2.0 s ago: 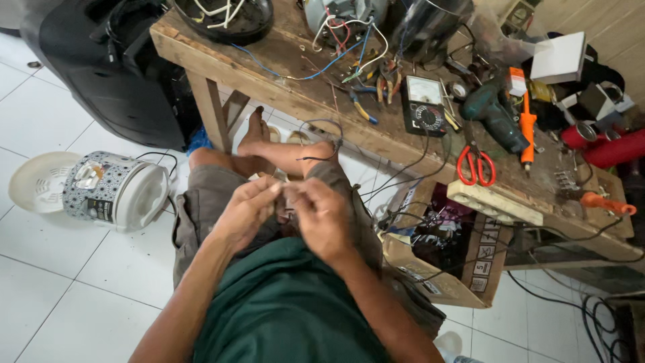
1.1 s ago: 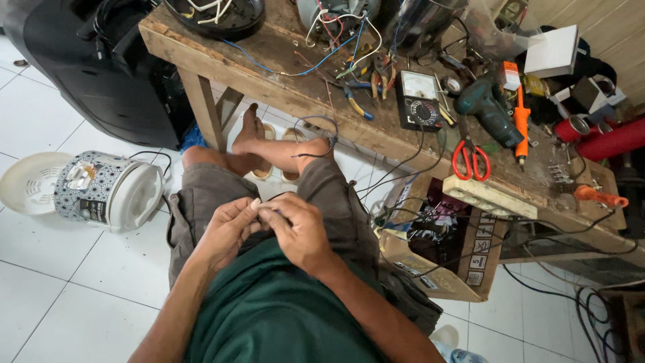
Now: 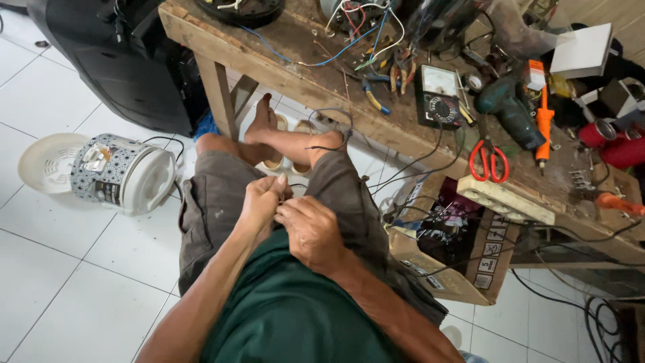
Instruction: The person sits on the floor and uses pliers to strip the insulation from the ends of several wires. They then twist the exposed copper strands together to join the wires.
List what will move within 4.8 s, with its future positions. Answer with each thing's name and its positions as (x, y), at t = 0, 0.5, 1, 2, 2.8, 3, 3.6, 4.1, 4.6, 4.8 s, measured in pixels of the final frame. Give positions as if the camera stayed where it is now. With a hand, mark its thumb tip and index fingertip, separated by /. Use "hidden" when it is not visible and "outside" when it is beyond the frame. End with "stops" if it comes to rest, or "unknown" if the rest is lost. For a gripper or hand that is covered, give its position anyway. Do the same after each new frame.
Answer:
black power cord with stripped wire ends: (283, 197) (308, 178) (294, 189) (328, 109) (300, 66) (298, 69) (296, 80) (282, 66) outside outside
red-handled scissors: (488, 156) (488, 156) (488, 156) (488, 156) (489, 162) (514, 152) (349, 105) (488, 139) (499, 111) (499, 111)
left hand: (285, 179)/(291, 194) (304, 189)/(305, 178) (312, 187)/(305, 173) (346, 64)/(348, 73) (310, 18)/(313, 40) (304, 23)/(314, 39) (307, 48)/(305, 52) (287, 27)/(285, 46) outside outside
right hand: (274, 212)/(273, 212) (335, 157)/(323, 163) (293, 192)/(293, 170) (357, 60)/(353, 60) (493, 160)/(503, 152) (511, 151)/(525, 135) (335, 91)/(345, 74) (495, 133)/(506, 133) (450, 93)/(455, 82) (344, 79)/(347, 64)

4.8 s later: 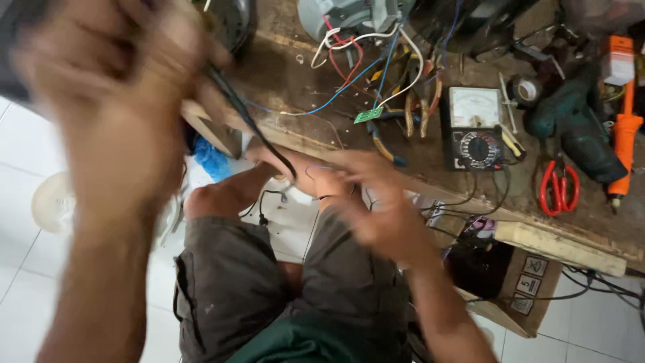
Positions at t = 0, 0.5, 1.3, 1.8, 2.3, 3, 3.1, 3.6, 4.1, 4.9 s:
black power cord with stripped wire ends: (247, 119) (270, 151) (273, 188) (288, 214) (302, 211) (296, 214) (294, 214) (291, 218) (289, 222) (305, 191)
short black cable piece with strain relief and blue and brown leads: (354, 178) (354, 178) (355, 180) (350, 184) (332, 189) (327, 192) (331, 191) (332, 191) (335, 190) (325, 189)
left hand: (196, 4)/(185, 55) (275, 88)/(285, 81) (267, 143)/(276, 156) (298, 175)/(305, 185) (316, 171)/(314, 171) (310, 177)/(316, 176) (301, 179)/(307, 178) (298, 184)/(302, 183) (300, 181)/(305, 185) (325, 185)/(328, 187)
right hand: (327, 197)/(329, 176) (289, 223)/(277, 223) (353, 193)/(365, 180) (343, 194)/(341, 185) (324, 198)/(328, 182) (318, 201)/(323, 186) (324, 198)/(326, 185) (325, 201)/(328, 189) (326, 199)/(330, 186) (321, 207)/(323, 187)

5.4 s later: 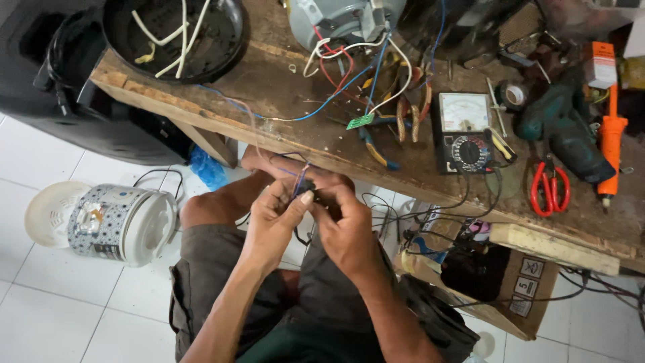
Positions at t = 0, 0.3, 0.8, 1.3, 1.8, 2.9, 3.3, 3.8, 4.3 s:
black power cord with stripped wire ends: (296, 227) (288, 213) (263, 198) (264, 200) (256, 203) (275, 204) (254, 196) (250, 196) (250, 193)
short black cable piece with strain relief and blue and brown leads: (307, 188) (266, 163) (256, 152) (249, 148) (251, 150) (272, 154) (271, 158) (278, 149) (273, 150)
yellow utility knife: (502, 145) (502, 145) (497, 128) (546, 125) (438, 168) (305, 176) (338, 159) (352, 139) (323, 171)
left hand: (308, 193)/(306, 192) (270, 163)/(266, 161) (244, 146)/(262, 152) (239, 143)/(259, 136) (247, 150)/(262, 135) (268, 155)/(274, 147) (262, 136)/(264, 142) (269, 138)/(263, 149) (264, 134)/(262, 144)
right hand: (303, 195)/(311, 187) (322, 199)/(327, 186) (493, 140)/(496, 126) (555, 143)/(565, 126) (440, 171)/(427, 161) (278, 195)/(283, 181) (317, 185)/(315, 176) (327, 158)/(327, 150) (306, 178)/(305, 173)

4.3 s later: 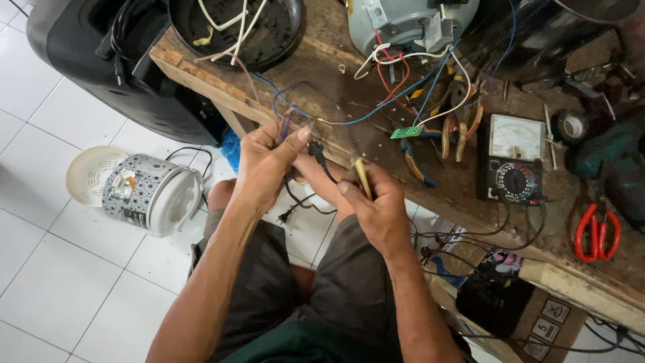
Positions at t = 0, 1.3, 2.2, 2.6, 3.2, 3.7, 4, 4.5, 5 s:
black power cord with stripped wire ends: (287, 189) (292, 193) (296, 196) (298, 195) (310, 190) (306, 191) (308, 190) stops
short black cable piece with strain relief and blue and brown leads: (315, 149) (322, 150) (322, 150) (322, 137) (330, 127) (330, 126) (330, 129) stops
yellow utility knife: (362, 177) (366, 172) (357, 178) (361, 169) (351, 157) (352, 158) (341, 148) (334, 145) (334, 141)
left hand: (311, 132)/(307, 142) (312, 142)/(312, 142) (313, 150)/(313, 142) (311, 136)/(310, 133) (327, 128)/(326, 123) (326, 127)/(324, 125) (327, 127)/(327, 125) stops
right hand: (343, 182)/(343, 176) (341, 177)/(334, 179) (333, 181)/(327, 183) (340, 174)/(332, 176) (354, 164)/(354, 150) (349, 175)/(350, 153) (344, 160)/(346, 139) (344, 160)/(340, 133) (343, 160)/(340, 129)

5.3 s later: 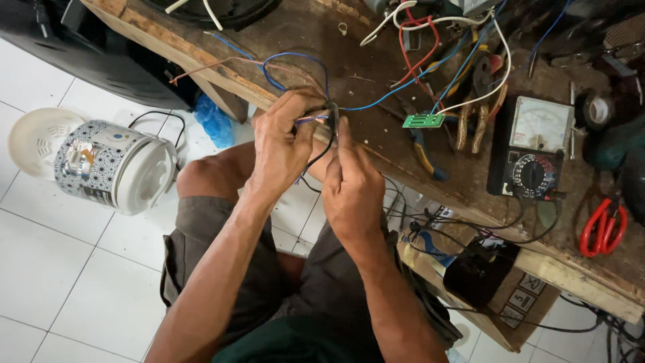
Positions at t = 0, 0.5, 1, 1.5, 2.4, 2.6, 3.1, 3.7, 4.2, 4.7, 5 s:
black power cord with stripped wire ends: (304, 183) (307, 184) (308, 183) (306, 183) (294, 171) (296, 169) (298, 172) (292, 167) (292, 168) (294, 173) (294, 175)
left hand: (321, 110)/(326, 107) (324, 110)/(327, 105) (320, 108)/(326, 103) (320, 109)/(317, 94) (316, 107)/(322, 93) (328, 109)/(332, 89) (331, 112)/(333, 99) (330, 113)/(334, 94) (326, 107)/(331, 95) (317, 100)/(323, 93) (314, 102)/(321, 97)
right hand: (344, 151)/(341, 120) (344, 150)/(339, 119) (338, 153)/(339, 115) (340, 153)/(338, 113) (340, 159)/(341, 119) (347, 154)/(344, 120) (345, 153)/(349, 116) (340, 150)/(342, 109) (337, 155)/(343, 114) (334, 164)/(339, 118) (343, 163)/(344, 122)

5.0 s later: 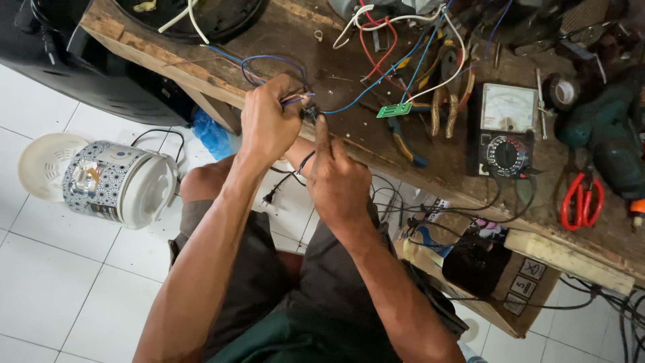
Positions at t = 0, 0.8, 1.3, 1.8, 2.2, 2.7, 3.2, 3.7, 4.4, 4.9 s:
black power cord with stripped wire ends: (282, 171) (280, 174) (284, 174) (279, 183) (285, 187) (268, 197) (254, 231) (260, 242) (261, 246) (261, 248)
short black cable piece with strain relief and blue and brown leads: (310, 112) (312, 114) (315, 111) (308, 113) (310, 115) (282, 131) (280, 164) (286, 165) (293, 169) (296, 172)
yellow utility knife: hidden hidden (338, 151) (329, 149) (333, 159) (345, 154) (338, 151) (325, 133) (331, 135) (334, 137)
left hand: (295, 102)/(301, 97) (297, 99)/(299, 101) (301, 96)/(301, 94) (302, 104)/(302, 91) (302, 109)/(300, 121) (278, 133)/(277, 120) (262, 170)/(272, 136) (292, 186)/(296, 160) (307, 192)/(304, 189) (305, 192)/(304, 195)
right hand: (326, 156)/(322, 117) (330, 162)/(324, 119) (339, 145)/(332, 133) (333, 150)/(329, 133) (343, 166)/(333, 144) (313, 145)/(310, 126) (308, 153)/(290, 140) (290, 138)/(280, 126) (295, 140)/(288, 127) (298, 145)/(290, 133)

